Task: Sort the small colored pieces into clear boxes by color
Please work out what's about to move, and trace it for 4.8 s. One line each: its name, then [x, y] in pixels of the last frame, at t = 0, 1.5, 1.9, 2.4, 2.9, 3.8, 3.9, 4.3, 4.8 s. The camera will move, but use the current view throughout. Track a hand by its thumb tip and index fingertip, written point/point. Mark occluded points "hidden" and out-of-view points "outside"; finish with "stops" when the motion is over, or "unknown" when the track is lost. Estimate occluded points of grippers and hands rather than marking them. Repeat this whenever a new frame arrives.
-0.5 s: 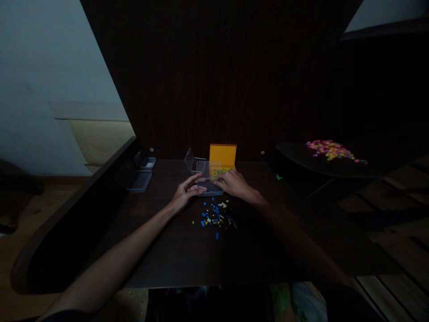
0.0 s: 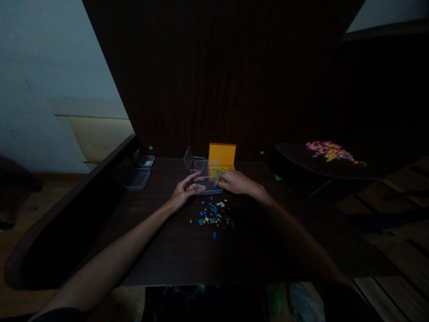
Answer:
small blue piece: [211, 198] [211, 199] [212, 192] [215, 184] [214, 188] hidden hidden hidden hidden
small blue piece: [202, 202] [202, 202] [202, 202] [202, 202] [202, 202] [202, 202] [203, 202] [207, 193] [213, 183]
right hand: [216, 183]/[218, 185] [215, 198]/[211, 199] [217, 198]/[216, 200] [216, 184]/[214, 184] [215, 185]/[210, 185] [210, 199]/[203, 202] [209, 203]/[203, 204] [204, 205]/[202, 207] [213, 183]/[210, 184]

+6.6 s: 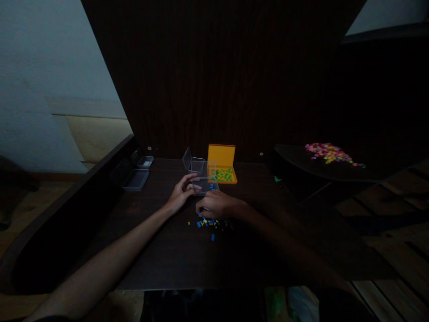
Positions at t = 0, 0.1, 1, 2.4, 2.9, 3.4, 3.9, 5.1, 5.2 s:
small blue piece: [200, 215] [199, 212] [211, 187] hidden hidden hidden hidden hidden hidden
small blue piece: [199, 224] [199, 224] [199, 224] [199, 224] [198, 224] [210, 185] [211, 188] hidden hidden
right hand: [202, 215]/[199, 216] [201, 212]/[199, 213] [210, 186]/[209, 184] [206, 208]/[200, 210] [201, 227]/[198, 224] [211, 185]/[210, 183] [211, 183]/[215, 184] [233, 213]/[231, 213] [233, 212]/[232, 213]

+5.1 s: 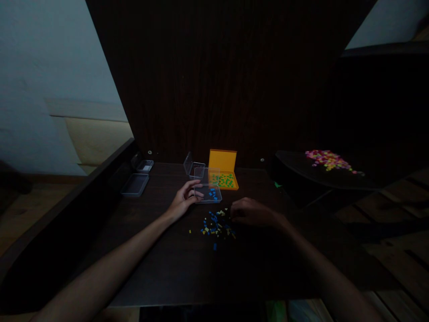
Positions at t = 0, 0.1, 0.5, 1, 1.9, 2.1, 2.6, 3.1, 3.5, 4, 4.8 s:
right hand: [235, 221]/[233, 220] [235, 219]/[233, 221] [220, 216]/[218, 216] [220, 216]/[219, 218] [216, 217]/[217, 219] [216, 218]/[216, 219] [217, 218]/[217, 220] [218, 199]/[215, 197] [209, 191]/[208, 190] [214, 213]/[214, 214] [215, 221]/[216, 221]

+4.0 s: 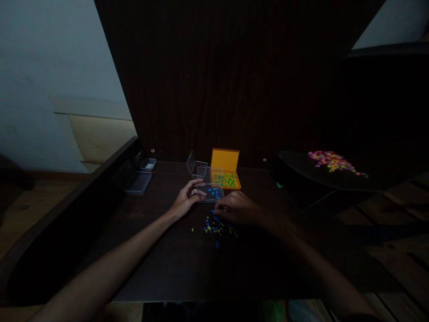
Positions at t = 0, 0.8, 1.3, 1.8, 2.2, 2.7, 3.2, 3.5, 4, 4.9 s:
right hand: [217, 212]/[217, 213] [218, 220]/[219, 220] [216, 217]/[217, 217] [212, 217]/[211, 215] [211, 219]/[211, 219] [227, 215]/[223, 213] [221, 213]/[219, 214] [217, 216]/[215, 215] [214, 219]/[212, 214] [217, 216]/[217, 211]

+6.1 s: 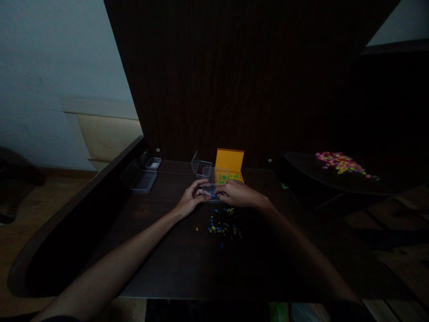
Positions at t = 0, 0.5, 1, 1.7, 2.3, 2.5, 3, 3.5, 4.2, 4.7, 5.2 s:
right hand: [220, 196]/[214, 196] [227, 198]/[216, 198] [241, 226]/[233, 223] [235, 222]/[232, 222] [235, 223]/[235, 223] [236, 224]/[233, 222] [237, 222]/[234, 224] [238, 224]/[234, 222] [237, 223]/[237, 217] [212, 196]/[214, 190] [211, 193]/[209, 189]

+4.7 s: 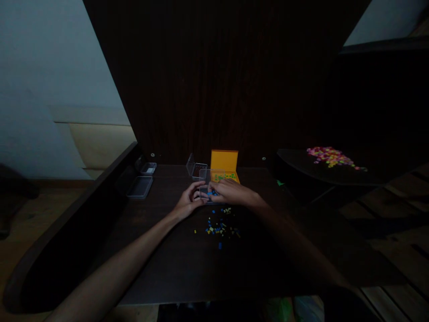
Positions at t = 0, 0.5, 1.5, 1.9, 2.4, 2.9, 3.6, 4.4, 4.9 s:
right hand: [209, 198]/[210, 192] [208, 195]/[205, 191] [224, 208]/[225, 210] [208, 191]/[207, 190] [203, 190]/[203, 189] [206, 196]/[202, 195] [207, 195]/[201, 198] [217, 211]/[215, 211] [215, 212]/[214, 209]

